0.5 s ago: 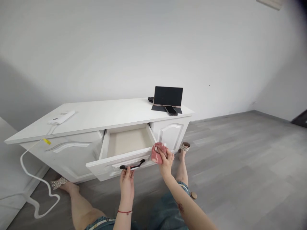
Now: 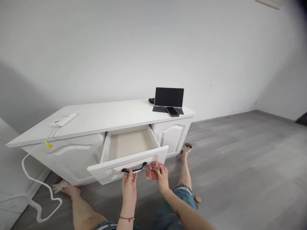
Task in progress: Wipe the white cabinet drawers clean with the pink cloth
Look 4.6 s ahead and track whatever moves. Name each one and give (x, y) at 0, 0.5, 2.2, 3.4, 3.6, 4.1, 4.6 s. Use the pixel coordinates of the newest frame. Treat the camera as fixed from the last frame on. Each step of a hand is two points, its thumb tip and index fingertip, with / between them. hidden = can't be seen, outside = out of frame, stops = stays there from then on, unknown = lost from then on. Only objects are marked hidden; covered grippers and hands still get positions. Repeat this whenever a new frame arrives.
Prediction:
pink cloth: (152, 171) (139, 173) (106, 170) (154, 165) (163, 157) (123, 159) (131, 160)
left hand: (131, 169)/(130, 176) (132, 168)/(130, 175) (123, 177)/(125, 172) (133, 166)/(132, 166) (133, 166)/(132, 167) (133, 159)/(133, 159) unknown
right hand: (157, 173)/(152, 168) (140, 171)/(140, 167) (104, 178)/(104, 170) (154, 169)/(151, 170) (163, 160)/(160, 160) (122, 168)/(120, 169) (128, 167)/(126, 167)

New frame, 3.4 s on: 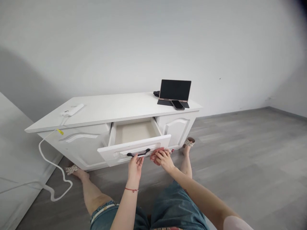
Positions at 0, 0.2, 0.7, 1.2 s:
pink cloth: (157, 155) (167, 148) (128, 148) (136, 149)
left hand: (138, 155)/(137, 155) (137, 154)/(136, 155) (138, 148)/(138, 148) unknown
right hand: (157, 159)/(155, 160) (167, 151)/(164, 151) (128, 155)/(126, 156) (133, 155)/(132, 155)

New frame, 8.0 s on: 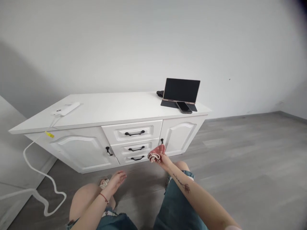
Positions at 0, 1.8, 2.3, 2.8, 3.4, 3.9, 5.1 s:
pink cloth: hidden hidden (111, 151) (145, 148) (161, 153) (169, 165) hidden
white drawer with black handle: (136, 148) hidden hidden (136, 152) (136, 156) (136, 169) (138, 170)

